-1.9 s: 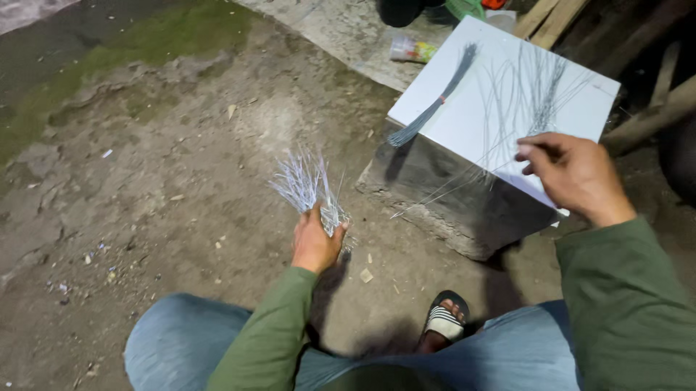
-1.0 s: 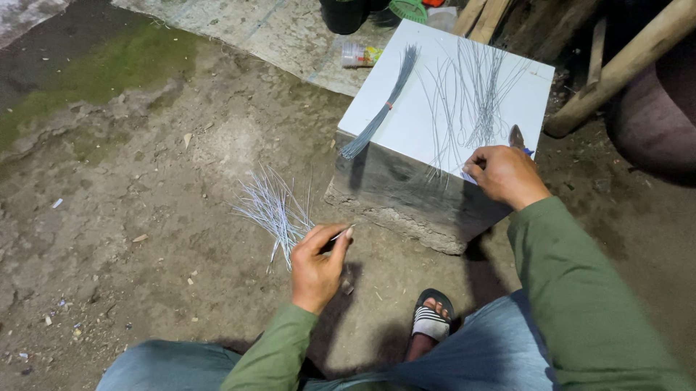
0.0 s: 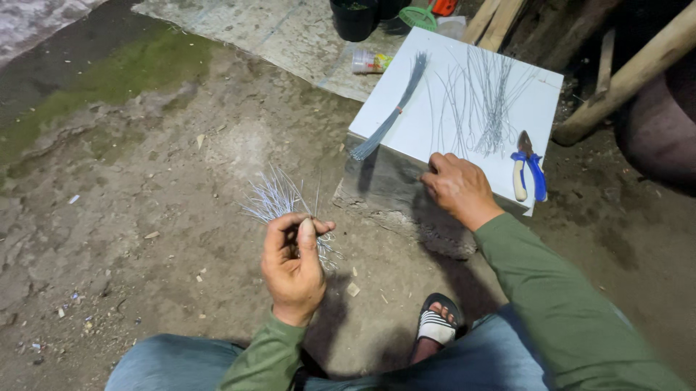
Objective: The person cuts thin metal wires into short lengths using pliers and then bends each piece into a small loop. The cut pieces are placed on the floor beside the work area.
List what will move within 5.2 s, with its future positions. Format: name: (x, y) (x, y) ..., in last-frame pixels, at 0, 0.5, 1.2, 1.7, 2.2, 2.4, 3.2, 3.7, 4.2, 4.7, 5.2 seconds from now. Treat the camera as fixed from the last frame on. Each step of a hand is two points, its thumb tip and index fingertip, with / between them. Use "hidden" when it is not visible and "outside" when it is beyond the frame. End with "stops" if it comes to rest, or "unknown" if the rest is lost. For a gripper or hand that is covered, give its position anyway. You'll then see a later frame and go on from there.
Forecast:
thin metal wire strands: (326, 226) (286, 236) outside outside outside outside outside outside outside outside outside
left hand: (305, 230)/(305, 221) (281, 250)/(286, 238) outside outside outside outside outside outside outside outside outside
right hand: (427, 184)/(424, 182) (396, 195)/(386, 185) outside outside outside outside outside outside outside outside outside

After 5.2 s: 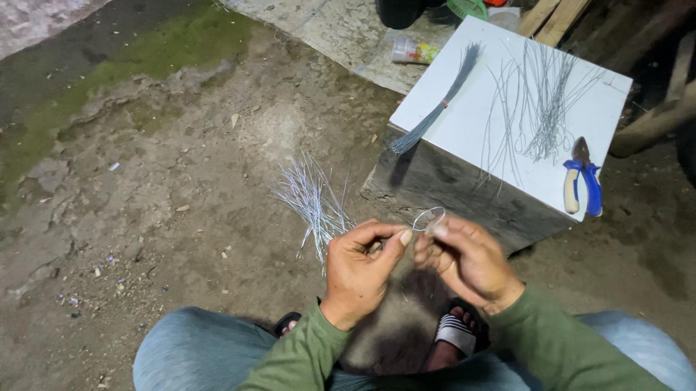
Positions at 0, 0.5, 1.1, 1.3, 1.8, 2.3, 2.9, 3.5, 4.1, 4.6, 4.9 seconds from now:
thin metal wire strands: (420, 223) (411, 204) (419, 220) (398, 244) (381, 217) (426, 220) (435, 179) (467, 170) (453, 180) (484, 172) (506, 179)
left hand: (406, 236)/(408, 231) (397, 215)/(402, 211) (409, 230)/(411, 223) (386, 251)/(390, 249) (367, 222)/(367, 218) (415, 228)/(414, 225) (423, 180)/(425, 173) (459, 180)/(454, 178) (440, 182)/(443, 182) (475, 178)/(469, 177) (502, 184)/(496, 181)
right hand: (443, 225)/(428, 234) (418, 221)/(417, 211) (430, 218)/(433, 210) (403, 231)/(408, 235) (391, 238)/(391, 230) (435, 213)/(437, 208) (441, 195)/(434, 196) (476, 179)/(486, 170) (470, 164)/(459, 162) (494, 179)/(497, 162) (516, 187)/(512, 175)

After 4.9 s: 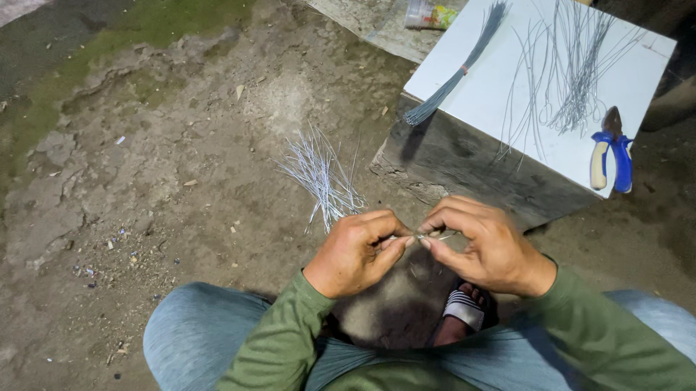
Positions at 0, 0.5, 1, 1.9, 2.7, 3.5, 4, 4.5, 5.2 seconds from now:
blue and cream handled pliers: (611, 143) (611, 143) (611, 143) (611, 143) (611, 143) outside (580, 177) (577, 196) (590, 210)
thin metal wire strands: (418, 236) (446, 232) (478, 221) (471, 207) (423, 166) (513, 120) (539, 129) (583, 148) (589, 165)
left hand: (408, 244)/(404, 239) (435, 238)/(431, 239) (468, 225)/(462, 230) (462, 212)/(455, 211) (459, 193)/(460, 186) (515, 178)/(507, 163) (515, 176)/(507, 172) (573, 181)/(563, 182) (572, 195)/(575, 202)
right hand: (430, 244)/(428, 228) (460, 252)/(454, 233) (490, 233)/(491, 219) (486, 199)/(479, 214) (516, 176)/(515, 175) outside (588, 195)/(583, 183) (598, 212)/(585, 194) (611, 227)/(602, 212)

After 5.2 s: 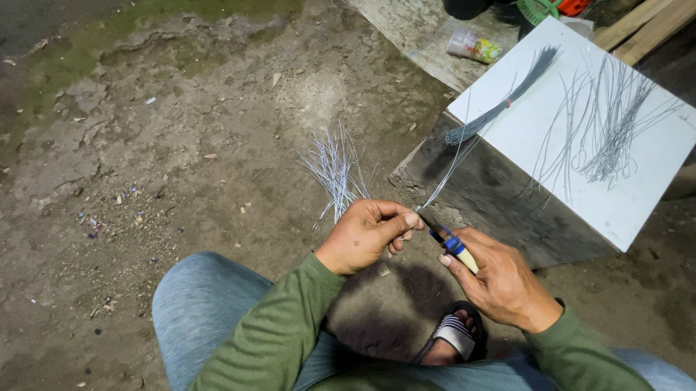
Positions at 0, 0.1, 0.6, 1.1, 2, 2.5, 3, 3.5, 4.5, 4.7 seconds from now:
blue and cream handled pliers: (448, 241) (447, 242) (425, 283) (422, 298) (421, 290) (441, 271) (442, 265) (460, 256) (492, 247) (500, 237)
thin metal wire strands: (437, 191) (438, 193) (417, 227) (414, 239) (416, 234) (436, 215) (438, 208) (455, 201) (483, 188) (491, 182)
left hand: (413, 218)/(421, 227) (413, 221)/(422, 231) (386, 257)/(397, 268) (384, 272)/(393, 278) (389, 272)/(386, 262) (409, 252)/(411, 239) (408, 244)/(409, 235) (425, 227)/(429, 225) (448, 215)/(455, 217) (456, 207)/(463, 210)
right hand: (444, 259)/(444, 243) (445, 263)/(443, 246) (425, 301)/(423, 284) (425, 312)/(422, 295) (421, 302)/(425, 294) (434, 289)/(429, 272) (435, 281)/(440, 263) (452, 271)/(458, 260) (476, 261)/(482, 255) (483, 257)/(482, 244)

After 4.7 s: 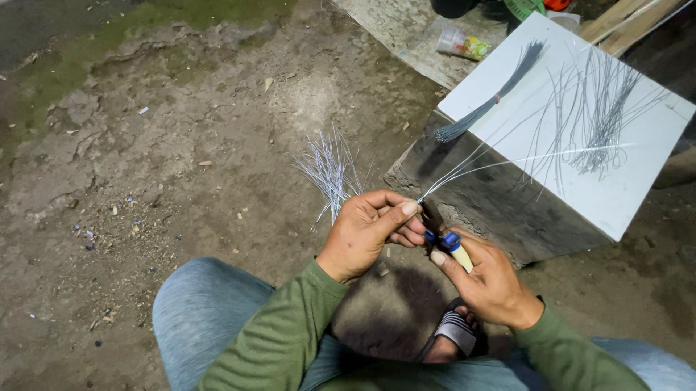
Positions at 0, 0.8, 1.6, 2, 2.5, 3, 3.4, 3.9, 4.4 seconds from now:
blue and cream handled pliers: (445, 238) (459, 234) (472, 216) (504, 199) (686, 135) (687, 136) (674, 132) stops
thin metal wire strands: (442, 181) (450, 183) (468, 173) (473, 161) (472, 139) (543, 142) (562, 153) (549, 181) (584, 192)
left hand: (407, 208)/(415, 211) (416, 206)/(427, 212) (430, 191)/(441, 197) (437, 184)/(450, 186) (440, 165)/(451, 160) (505, 163)/(506, 160) (518, 169)/(518, 164) (520, 191)/(523, 200) (503, 183)/(501, 188)
right hand: (436, 258)/(437, 244) (445, 253)/(448, 237) (455, 240)/(456, 234) (485, 222)/(484, 207) (663, 142)/(691, 149) (653, 140)/outside (587, 165)/(582, 159) (532, 189)/(520, 184) (516, 177)/(508, 179)

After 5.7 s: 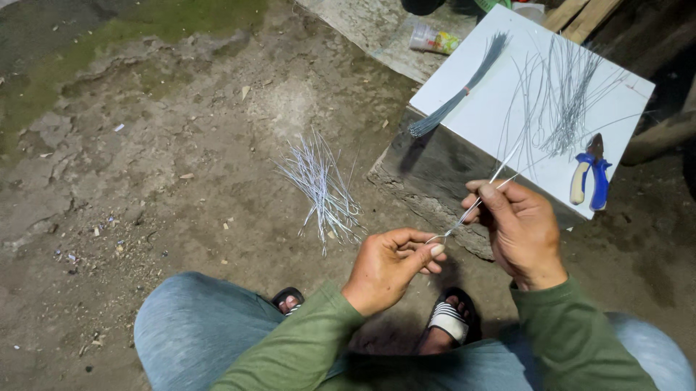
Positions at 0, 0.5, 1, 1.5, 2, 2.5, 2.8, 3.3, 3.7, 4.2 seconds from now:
thin metal wire strands: (470, 211) (454, 216) (431, 195) (326, 161) (294, 187) hidden hidden hidden hidden hidden
looped metal wire: hidden hidden hidden hidden hidden hidden (504, 89) (578, 66) (593, 76) (581, 74)
left hand: (435, 252)/(441, 242) (408, 250)/(418, 249) (386, 252)/(395, 252) (348, 216)/(348, 212) (336, 235)/(323, 206) (352, 250)/(352, 222) (353, 237)/(354, 211) (376, 194)/(369, 153) (293, 196)/(273, 153) (309, 106)/(281, 48)
right hand: (489, 190)/(473, 189) (485, 187)/(476, 191) (412, 210)/(408, 211) (404, 202)/(402, 186) (540, 152)/(540, 150) (487, 124)/(483, 117) (491, 93)/(490, 89) (609, 78)/(613, 75) (623, 93)/(629, 90) (602, 76)/(604, 73)

